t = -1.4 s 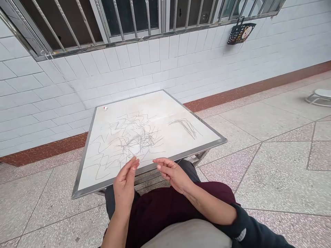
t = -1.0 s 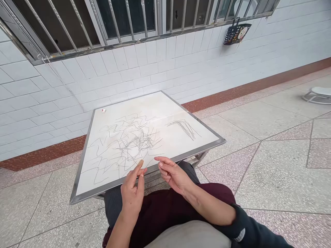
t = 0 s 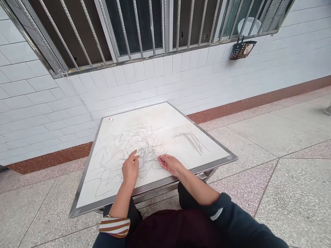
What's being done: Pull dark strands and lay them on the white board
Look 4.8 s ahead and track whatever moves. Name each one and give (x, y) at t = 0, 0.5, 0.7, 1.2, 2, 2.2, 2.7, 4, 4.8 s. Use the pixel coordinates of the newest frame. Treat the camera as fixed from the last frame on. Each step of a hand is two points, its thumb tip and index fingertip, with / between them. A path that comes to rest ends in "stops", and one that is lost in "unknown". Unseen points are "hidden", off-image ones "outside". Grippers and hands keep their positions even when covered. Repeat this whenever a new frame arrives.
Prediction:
thin dark wire strand: hidden hidden hidden hidden hidden hidden (188, 142) (157, 199) (158, 215)
left hand: (136, 158)/(136, 151) (134, 151)/(134, 145) (141, 156)/(141, 151) (157, 169)/(160, 161) (164, 181)/(170, 174) (163, 181)/(169, 173) (164, 181)/(171, 174) (146, 182)/(147, 176) (145, 190)/(149, 192)
right hand: (158, 155)/(159, 158) (183, 139)/(181, 138) (191, 137)/(189, 136) (194, 139)/(193, 140) (192, 142)/(190, 143) (192, 142)/(190, 143) (189, 143)/(191, 144) (157, 199)/(156, 199) (150, 205)/(150, 204)

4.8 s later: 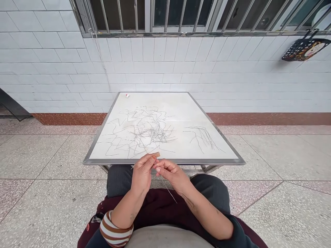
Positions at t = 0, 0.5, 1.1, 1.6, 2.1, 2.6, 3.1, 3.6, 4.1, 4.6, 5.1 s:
thin dark wire strand: (161, 177) (160, 174) (161, 169) (159, 167) (162, 165) (162, 165) (162, 167) (164, 165) (165, 166) (164, 167) (168, 162)
left hand: (155, 156)/(157, 160) (152, 155)/(154, 154) (160, 161)/(160, 155) (156, 156)/(156, 153) (159, 157)/(157, 151) (160, 157)/(158, 150) (161, 163)/(162, 155) (163, 159)/(162, 154) (166, 163)/(163, 154) (164, 165)/(163, 155) (164, 167)/(165, 160)
right hand: (157, 168)/(155, 169) (156, 170)/(157, 173) (162, 168)/(161, 173) (160, 171)/(158, 166) (164, 168)/(164, 165) (164, 167)/(164, 165) (163, 170)/(164, 171) (166, 165)/(165, 166) (166, 165)/(165, 169) (166, 164)/(165, 168) (180, 152)/(173, 156)

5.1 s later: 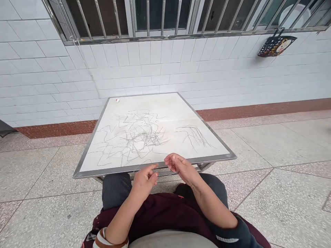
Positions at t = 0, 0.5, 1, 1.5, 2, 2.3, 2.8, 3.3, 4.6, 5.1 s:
thin dark wire strand: (161, 167) (160, 174) (161, 162) (160, 137) hidden hidden hidden hidden hidden hidden
thin dark wire strand: hidden hidden hidden hidden hidden hidden hidden (189, 132) (171, 149) (160, 165)
left hand: (157, 173)/(159, 166) (162, 183)/(166, 179) (161, 174)/(163, 169) (157, 182)/(157, 180) (156, 177)/(155, 176) (156, 174)/(155, 175) (157, 174)/(155, 175) (156, 174)/(154, 174) (153, 163)/(155, 158) (145, 167)/(143, 158)
right hand: (172, 156)/(166, 161) (159, 167)/(156, 166) (160, 153)/(163, 154) (160, 135)/(160, 136) (183, 124)/(179, 125) (194, 127)/(191, 129) (189, 131)/(188, 133) (192, 134)/(190, 133) (172, 148)/(171, 149) (161, 162)/(161, 163)

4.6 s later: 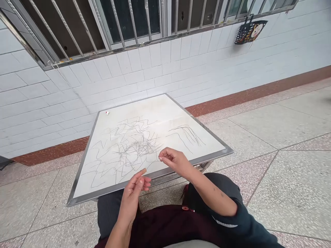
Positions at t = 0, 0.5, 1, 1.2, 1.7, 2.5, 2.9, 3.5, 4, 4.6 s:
thin dark wire strand: (160, 160) (150, 180) (153, 190) (154, 186) (152, 197) (142, 192) stops
left hand: (143, 180)/(146, 172) (134, 186)/(132, 176) (132, 186)/(135, 177) (124, 185)/(131, 175) (145, 186)/(146, 181) (135, 185)/(135, 180) stops
right hand: (160, 159)/(160, 159) (150, 177)/(151, 178) (148, 183)/(148, 183) (150, 179)/(150, 178) (145, 190)/(148, 192) (143, 195)/(144, 193) (144, 194)/(144, 193) (146, 194)/(143, 195) stops

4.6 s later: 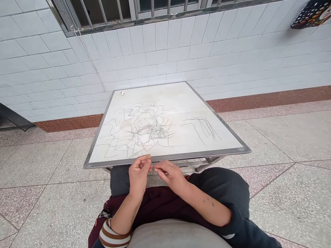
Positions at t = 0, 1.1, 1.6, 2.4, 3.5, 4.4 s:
thin dark wire strand: (154, 167) (159, 170) (162, 167) (162, 162) (162, 157) (161, 156)
left hand: (151, 160)/(150, 157) (160, 167)/(159, 162) (159, 165)/(159, 159) (161, 165)/(158, 155) (156, 156)/(156, 148) (154, 152)/(153, 145)
right hand: (158, 170)/(154, 169) (162, 172)/(160, 174) (165, 167)/(164, 168) (165, 157)/(164, 157) (168, 156)/(167, 156) (169, 155)/(167, 153)

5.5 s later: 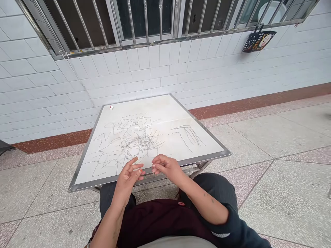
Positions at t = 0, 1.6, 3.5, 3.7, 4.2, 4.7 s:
thin dark wire strand: (148, 168) (157, 136) hidden hidden hidden hidden
thin dark wire strand: hidden hidden (174, 131) (166, 144) (154, 165) (151, 186)
left hand: (143, 168)/(139, 159) (172, 182)/(174, 179) (168, 177)/(170, 175) (162, 154)/(164, 150) (151, 159)/(154, 156) (143, 169)/(145, 162)
right hand: (152, 165)/(153, 165) (158, 136)/(158, 139) (175, 129)/(176, 129) (166, 139)/(169, 138) (153, 166)/(155, 164) (148, 180)/(147, 180)

